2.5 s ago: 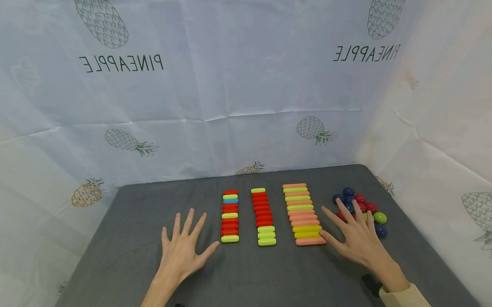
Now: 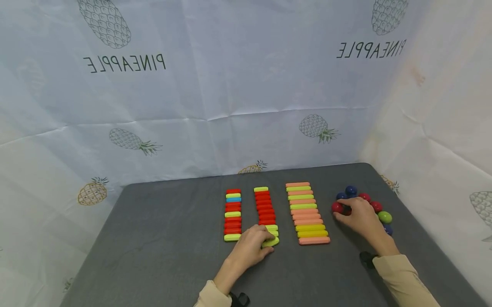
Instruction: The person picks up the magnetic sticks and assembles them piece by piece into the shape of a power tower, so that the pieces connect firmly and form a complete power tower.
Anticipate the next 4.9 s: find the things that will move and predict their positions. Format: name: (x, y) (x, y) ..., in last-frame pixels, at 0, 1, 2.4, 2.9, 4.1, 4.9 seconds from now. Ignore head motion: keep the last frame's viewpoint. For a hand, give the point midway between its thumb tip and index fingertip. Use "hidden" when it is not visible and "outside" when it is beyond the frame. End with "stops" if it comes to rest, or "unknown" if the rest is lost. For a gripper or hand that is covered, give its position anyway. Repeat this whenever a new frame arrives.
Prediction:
lime green magnetic stick: (271, 242) (266, 259) (265, 263) (264, 258) (262, 261) (256, 256)
red magnetic ball: (337, 207) (277, 249) (252, 262) (250, 260) hidden hidden
red magnetic ball: (355, 217) (355, 217) (349, 219) (308, 232) (277, 259) (263, 246)
left hand: (275, 249) (271, 264) (267, 269) (266, 265) (271, 268) (265, 253)
right hand: (338, 211) (275, 256) (349, 222) (305, 236) (272, 267) (277, 257)

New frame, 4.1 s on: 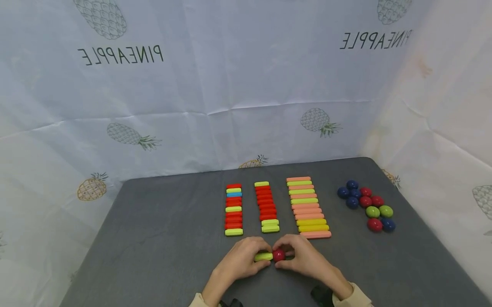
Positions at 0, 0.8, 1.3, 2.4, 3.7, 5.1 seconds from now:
lime green magnetic stick: (264, 257) (257, 252) (255, 254) (256, 255) (258, 274) (263, 276)
lime green magnetic stick: (271, 229) (271, 229) (270, 229) (274, 251) (258, 249) (255, 256)
red magnetic ball: hidden hidden (250, 278) (249, 277) (269, 290) (280, 280)
red magnetic ball: (278, 255) (265, 242) (259, 242) (262, 244) (248, 254) (246, 264)
red magnetic ball: (374, 224) (374, 224) (374, 224) (374, 224) (373, 226) (267, 247)
left hand: (272, 263) (266, 248) (263, 248) (267, 251) (262, 254) (266, 261)
right hand: (274, 263) (278, 253) (271, 237) (269, 256) (371, 229) (262, 252)

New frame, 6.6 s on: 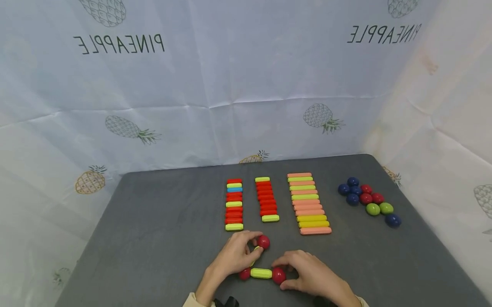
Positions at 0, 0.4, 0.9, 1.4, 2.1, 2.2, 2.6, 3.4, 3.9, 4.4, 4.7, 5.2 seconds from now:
lime green magnetic stick: (261, 274) (262, 272) (261, 274) (262, 273) (260, 276) (261, 276) (261, 273) (263, 270) (266, 264) stops
lime green magnetic stick: (271, 218) (270, 219) (273, 225) (275, 248) (271, 256) (272, 256) (270, 254) (270, 254) (273, 248) (272, 244) stops
red magnetic ball: (279, 275) (278, 273) (279, 275) (279, 273) (278, 278) (278, 278) (278, 276) (280, 266) (283, 259) stops
red magnetic ball: (244, 274) (245, 273) (244, 276) (244, 275) (244, 276) (243, 276) (243, 275) (247, 269) (251, 262) stops
red magnetic ball: (263, 242) (262, 242) (261, 243) (261, 240) (262, 243) (262, 243) (260, 240) (260, 239) (263, 234) stops
right hand: (275, 283) (273, 230) (273, 230) (273, 252) (268, 262) (268, 261) (266, 261) (268, 262) (273, 257) (275, 253) (274, 234) (265, 220)

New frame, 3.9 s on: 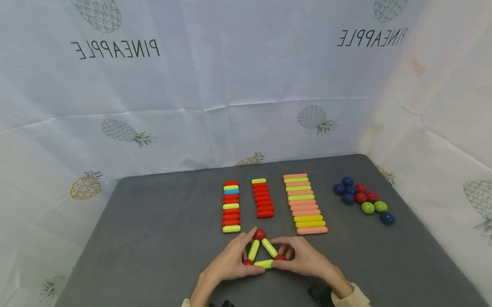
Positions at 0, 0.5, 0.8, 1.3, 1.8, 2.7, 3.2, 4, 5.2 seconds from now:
red magnetic ball: (281, 259) (280, 256) (280, 259) (280, 259) (280, 259) (279, 258) (278, 260) (278, 259) (280, 279)
red magnetic stick: (265, 215) (265, 215) (265, 215) (264, 214) (264, 216) (278, 243) (280, 253) (280, 251) (281, 271)
right hand: (270, 257) (272, 254) (271, 234) (261, 221) (261, 221) (275, 249) (278, 259) (276, 261) (261, 217)

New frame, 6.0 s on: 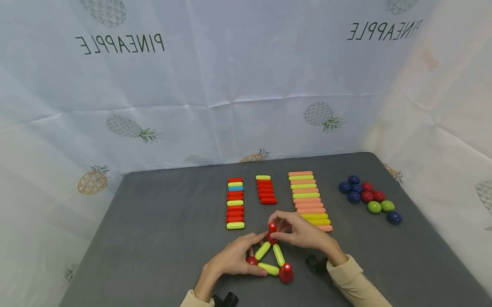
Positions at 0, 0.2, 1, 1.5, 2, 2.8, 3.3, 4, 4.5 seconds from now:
lime green magnetic stick: (269, 269) (268, 268) (269, 269) (267, 275) (285, 268) (291, 248) (290, 253) (278, 240) (272, 231)
lime green magnetic stick: (263, 251) (262, 250) (263, 252) (263, 257) (268, 261) (276, 258) (277, 261) (269, 253) (265, 245)
lime green magnetic stick: (279, 255) (278, 254) (279, 256) (279, 261) (280, 249) (278, 241) (277, 243) (263, 237) (257, 231)
red magnetic ball: (286, 277) (285, 276) (286, 277) (285, 283) (296, 258) (292, 237) (290, 237) (273, 226) (264, 219)
red magnetic ball: (252, 262) (252, 261) (252, 262) (251, 269) (272, 281) (287, 273) (289, 275) (283, 258) (280, 247)
red magnetic ball: (272, 239) (271, 238) (273, 240) (276, 245) (266, 242) (263, 243) (261, 245) (253, 245) (249, 243)
red magnetic stick: (287, 269) (286, 268) (287, 270) (286, 277) (299, 251) (294, 231) (293, 231) (274, 220) (264, 212)
red magnetic stick: (273, 229) (272, 230) (271, 231) (273, 237) (263, 236) (261, 236) (261, 240) (252, 239) (247, 236)
red magnetic stick: (268, 201) (268, 201) (268, 202) (269, 206) (280, 193) (286, 263) (293, 267) (286, 251) (282, 239)
left hand: (269, 256) (269, 255) (269, 256) (275, 247) (269, 246) (266, 248) (267, 252) (258, 253) (254, 248)
right hand: (271, 237) (270, 238) (268, 208) (266, 211) (276, 198) (281, 269) (288, 274) (281, 262) (277, 249)

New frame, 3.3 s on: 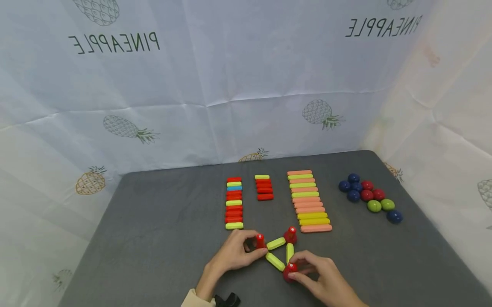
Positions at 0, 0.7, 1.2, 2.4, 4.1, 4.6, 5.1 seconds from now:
lime green magnetic stick: (290, 253) (277, 241) (271, 232) stops
lime green magnetic stick: (276, 262) (268, 254) (264, 246) stops
lime green magnetic stick: (276, 244) (262, 237) (256, 232) stops
red magnetic ball: (290, 238) (272, 226) (263, 220) stops
red magnetic ball: (289, 276) (283, 259) (280, 247) stops
red magnetic ball: (260, 246) (252, 246) stops
red magnetic stick: (292, 232) (272, 220) (263, 213) stops
red magnetic stick: (260, 240) (251, 240) stops
red magnetic stick: (292, 269) (285, 252) (281, 240) stops
green magnetic ball: (374, 206) (374, 206) (374, 206) (372, 206) (284, 233) stops
dark blue magnetic ball: (394, 217) (394, 217) (394, 217) hidden hidden (295, 196) (262, 208)
left hand: (267, 253) (257, 254) stops
right hand: (287, 275) (281, 263) (277, 250) (371, 207) unknown

